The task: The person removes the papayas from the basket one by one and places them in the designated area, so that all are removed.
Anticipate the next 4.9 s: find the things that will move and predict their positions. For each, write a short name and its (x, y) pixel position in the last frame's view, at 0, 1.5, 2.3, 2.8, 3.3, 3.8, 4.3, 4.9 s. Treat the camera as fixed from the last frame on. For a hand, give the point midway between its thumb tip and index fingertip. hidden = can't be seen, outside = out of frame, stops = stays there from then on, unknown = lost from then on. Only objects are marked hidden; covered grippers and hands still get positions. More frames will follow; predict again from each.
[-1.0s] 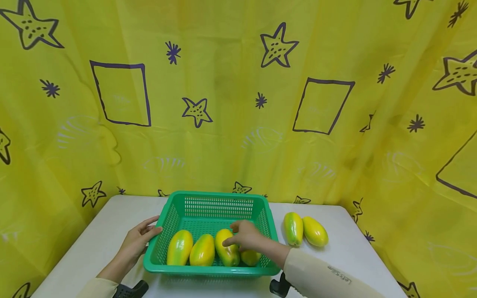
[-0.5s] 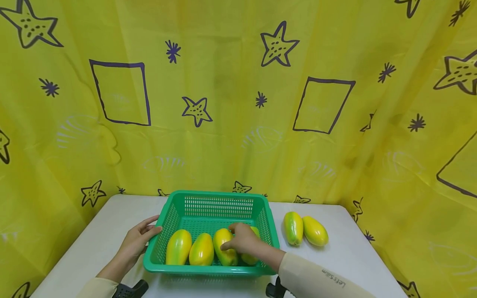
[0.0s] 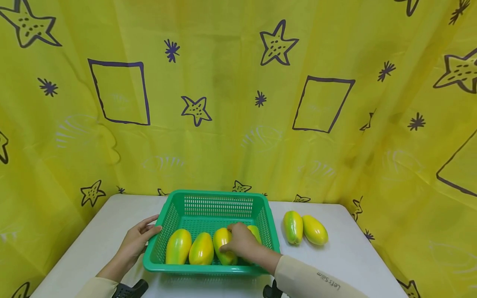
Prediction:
yellow-green papaya: (224, 246) (223, 243) (223, 238) (223, 236) (228, 236) (237, 236) (250, 238) (270, 237)
right hand: (226, 241) (227, 237) (230, 231) (231, 229) (235, 229) (246, 229) (259, 229) (280, 229)

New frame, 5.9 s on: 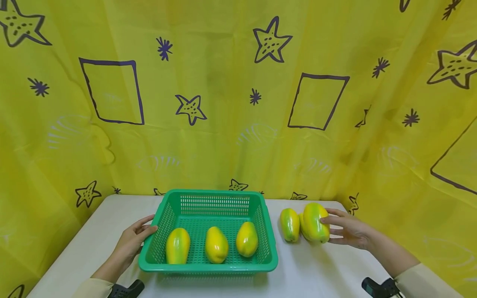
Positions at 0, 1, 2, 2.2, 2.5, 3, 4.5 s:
yellow-green papaya: (315, 223) (339, 220) (333, 229) (333, 230) (333, 232) (336, 231) (342, 232)
right hand: (328, 216) (346, 217) (340, 224) (340, 224) (341, 225) (343, 224) (287, 206)

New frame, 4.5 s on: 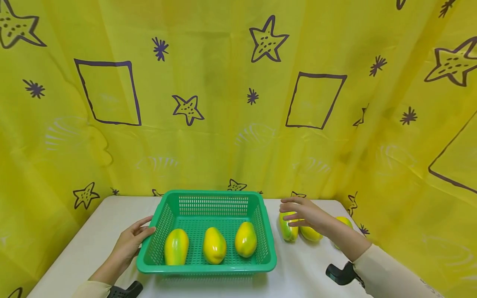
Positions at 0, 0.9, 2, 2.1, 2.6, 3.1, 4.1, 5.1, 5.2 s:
yellow-green papaya: (246, 239) (246, 239) (240, 242) (239, 242) (239, 242) (237, 242) (235, 237) (240, 233) (241, 233)
right hand: (285, 206) (248, 223) (244, 232) (243, 232) (242, 233) (241, 236) (240, 232) (248, 229) (250, 229)

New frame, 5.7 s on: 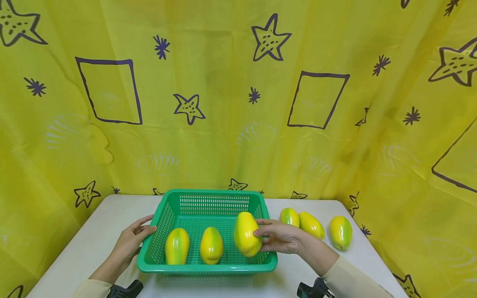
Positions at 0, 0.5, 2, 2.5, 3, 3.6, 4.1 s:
yellow-green papaya: (247, 234) (259, 237) (295, 247) (296, 255) (298, 263) stops
right hand: (258, 229) (270, 231) (305, 244) (309, 252) (310, 260) stops

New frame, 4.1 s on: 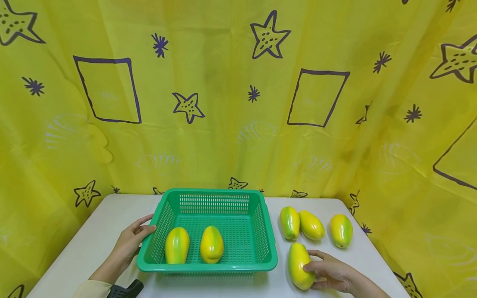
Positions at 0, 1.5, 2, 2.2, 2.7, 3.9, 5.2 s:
right hand: (310, 261) (306, 229) (264, 217) (247, 220) (228, 230) (217, 238) (217, 242)

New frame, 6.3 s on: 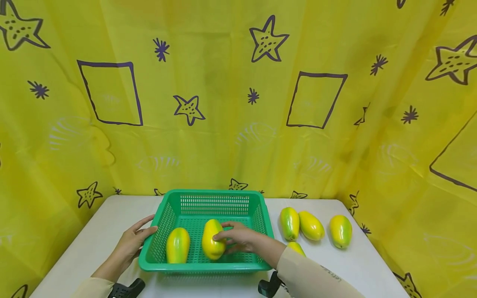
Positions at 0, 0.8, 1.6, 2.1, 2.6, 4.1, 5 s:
yellow-green papaya: (214, 239) (227, 235) (246, 240) (258, 238) (270, 240) (313, 247) (328, 256)
right hand: (220, 234) (233, 229) (254, 231) (266, 230) (279, 232) (326, 242) (340, 251)

